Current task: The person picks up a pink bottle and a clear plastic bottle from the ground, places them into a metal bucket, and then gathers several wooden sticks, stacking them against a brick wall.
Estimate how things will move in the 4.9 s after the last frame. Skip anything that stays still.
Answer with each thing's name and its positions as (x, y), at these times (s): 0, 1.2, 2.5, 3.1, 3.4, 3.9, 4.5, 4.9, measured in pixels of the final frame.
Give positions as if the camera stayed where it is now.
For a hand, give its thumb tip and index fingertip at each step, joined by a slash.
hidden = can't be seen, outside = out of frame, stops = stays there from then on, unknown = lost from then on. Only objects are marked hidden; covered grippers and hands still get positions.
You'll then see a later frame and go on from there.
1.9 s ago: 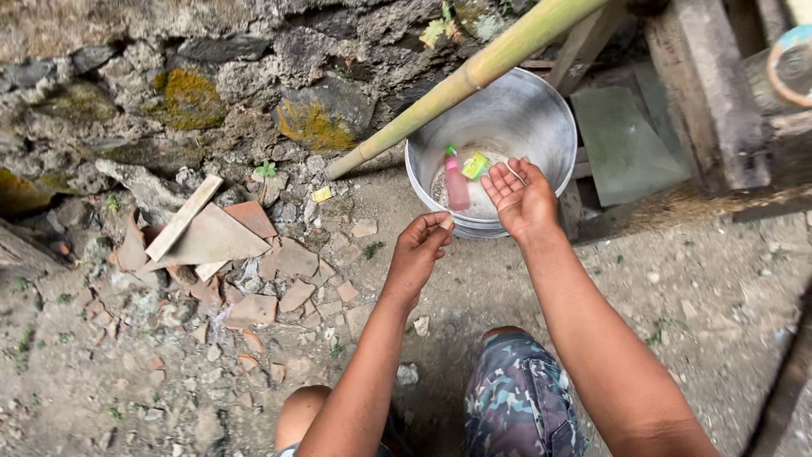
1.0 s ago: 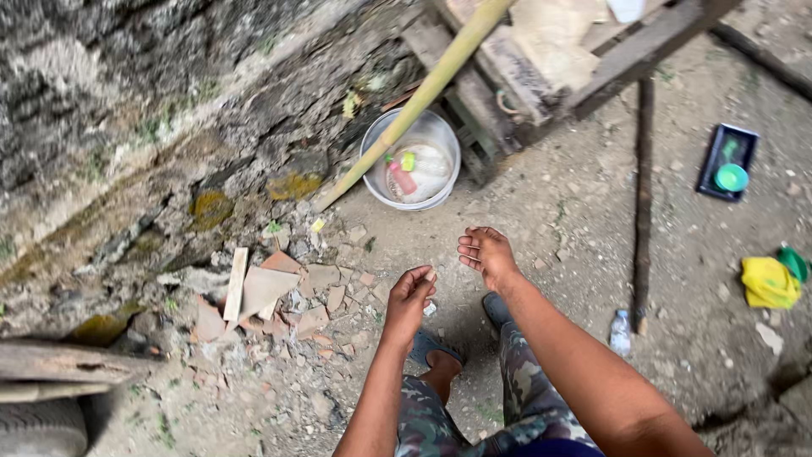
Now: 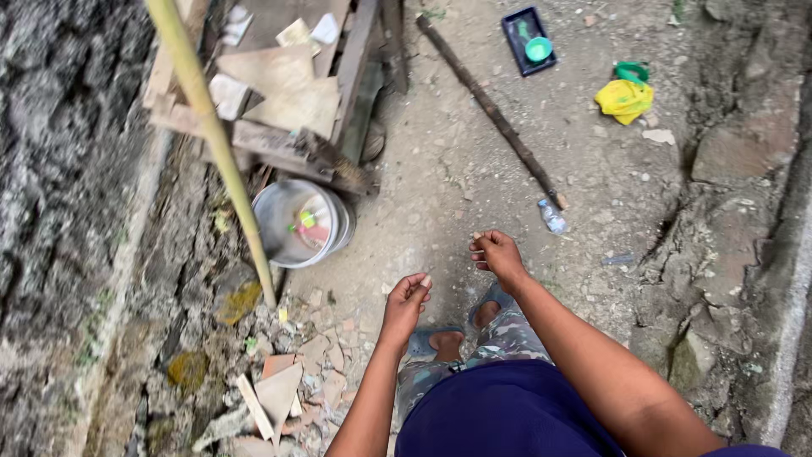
clear plastic bottle with blue cap: (552, 216) (552, 216) (550, 221) (544, 227) (554, 213) (568, 202) (569, 194) (542, 206)
left hand: (427, 284)/(428, 279) (569, 249)/(562, 250) (547, 223)/(543, 225) (544, 223)/(541, 225) (546, 216)/(543, 218) (570, 203)/(565, 211) (596, 193)/(580, 198) (567, 211)/(555, 208)
right hand: (477, 236)/(477, 244) (603, 255)/(600, 259) (553, 233)/(566, 224) (552, 229)/(557, 234) (564, 217)/(569, 218) (583, 208)/(593, 203) (591, 213)/(597, 200) (582, 205)/(576, 194)

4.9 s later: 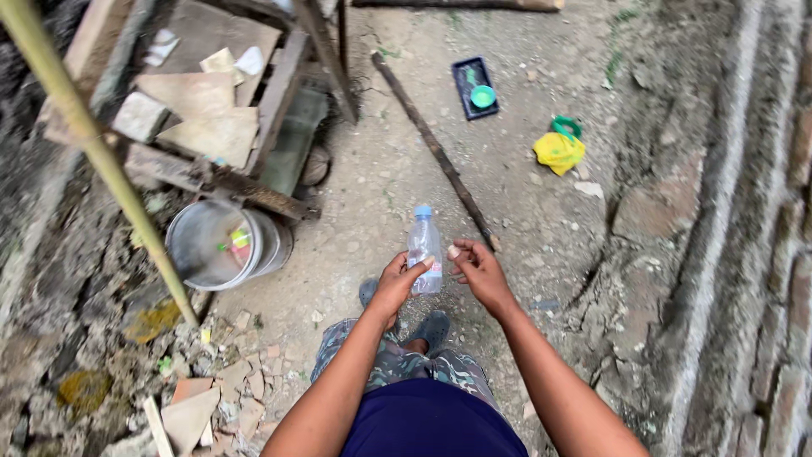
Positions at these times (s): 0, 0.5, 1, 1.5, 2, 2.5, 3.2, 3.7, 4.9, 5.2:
clear plastic bottle with blue cap: (424, 251) (369, 272) (286, 280) (245, 256) (254, 252) (247, 251) (247, 251) (247, 251) hidden hidden
left hand: (428, 262)/(426, 257) (359, 296)/(357, 272) (251, 306)/(247, 288) (185, 319)/(187, 312) (185, 298)/(188, 295) (191, 292)/(194, 288) (187, 275)/(196, 271) (215, 256)/(224, 252) (295, 225)/(302, 221) (334, 215)/(338, 214)
right hand: (453, 256)/(453, 244) (369, 229)/(371, 231) (267, 253)/(276, 254) (228, 255)/(236, 245) (233, 252)/(243, 240) (241, 250)/(245, 237) (246, 250)/(253, 243) (266, 235)/(270, 234) (383, 217)/(381, 220) (423, 203)/(418, 206)

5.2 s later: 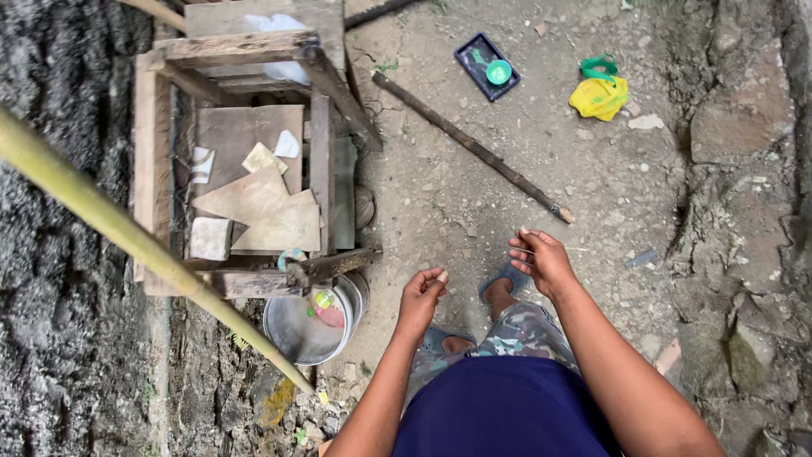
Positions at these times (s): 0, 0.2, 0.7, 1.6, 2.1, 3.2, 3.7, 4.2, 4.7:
dark wooden stick with charred end: (473, 146) (473, 146) (473, 146) (473, 146) (476, 148) (472, 148) (492, 136) (506, 110) (496, 80)
left hand: (444, 278)/(444, 273) (471, 251)/(469, 245) (543, 203)/(538, 200) (562, 205)/(557, 206) (558, 201)/(553, 200) (565, 197)/(563, 191) (579, 183)/(580, 171) (603, 154)/(597, 129) (600, 113)/(583, 83)
right hand: (523, 231)/(518, 235) (550, 213)/(542, 217) (628, 196)/(618, 199) (587, 213)/(579, 214) (580, 211)/(577, 215) (572, 212)/(570, 215) (599, 185)/(598, 189) (613, 133)/(617, 135) (593, 87)/(600, 79)

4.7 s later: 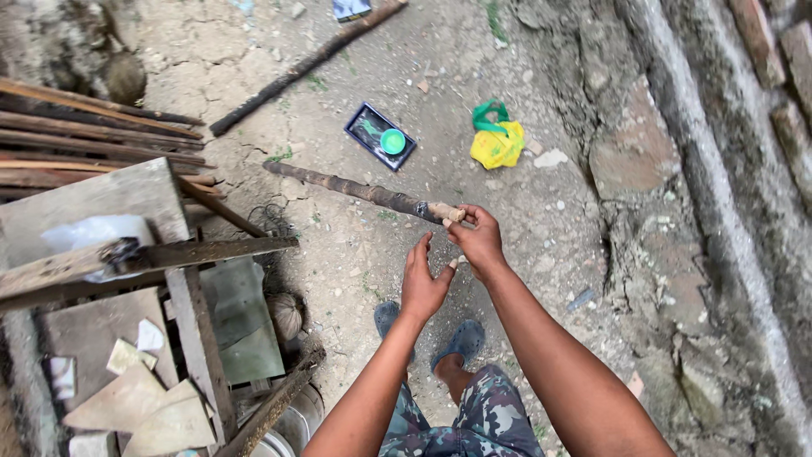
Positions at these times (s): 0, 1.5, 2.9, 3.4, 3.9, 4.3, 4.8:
dark wooden stick with charred end: (368, 193) (178, 132) outside (8, 0) outside outside outside
left hand: (454, 266)/(428, 232) (167, 141)/(111, 114) outside outside outside outside outside
right hand: (447, 222)/(455, 207) (95, 123)/(97, 82) outside outside outside outside outside

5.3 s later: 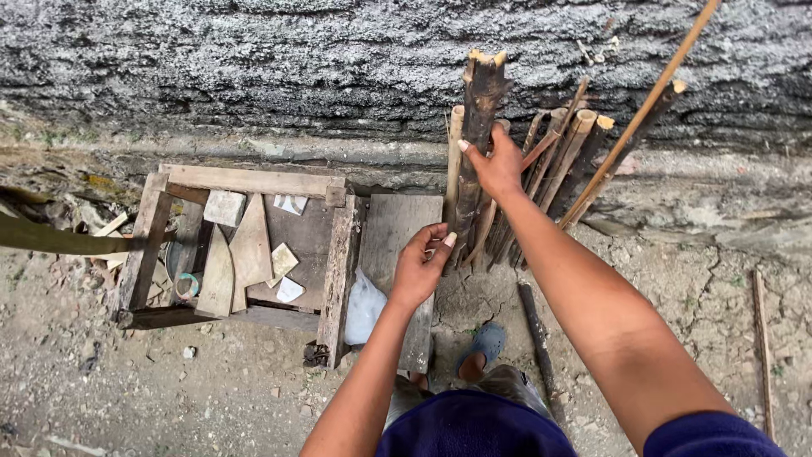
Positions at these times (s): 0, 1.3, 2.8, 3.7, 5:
dark wooden stick with charred end: (475, 159) (474, 134) (451, 140) stops
left hand: (451, 241)/(446, 228) (452, 232)/(447, 220) (513, 351)/(517, 340) outside (561, 442)/(564, 433)
right hand: (464, 145)/(478, 130) (475, 128)/(493, 109) (540, 395)/(527, 396) outside outside

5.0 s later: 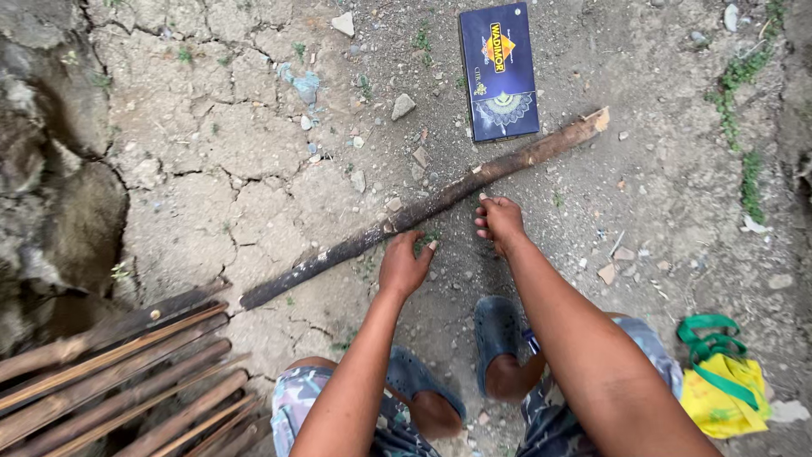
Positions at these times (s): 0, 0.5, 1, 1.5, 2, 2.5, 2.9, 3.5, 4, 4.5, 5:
brown wooden stick with pale splintered tip: (431, 206) (427, 207) (423, 213) (436, 190) (420, 156) (367, 142) (137, 129) hidden hidden hidden hidden
left hand: (433, 244)/(421, 233) (431, 220)/(420, 198) (416, 218)/(419, 202) (407, 211)/(406, 193) (386, 208)/(364, 176) (329, 237)/(280, 196) (206, 401)/(58, 327) unknown
right hand: (481, 197)/(481, 204) (474, 182)/(475, 188) (480, 186)/(478, 193) (481, 141)/(483, 154) (438, 108)/(443, 110) (340, 151)/(349, 159) (66, 335)/(127, 283) unknown

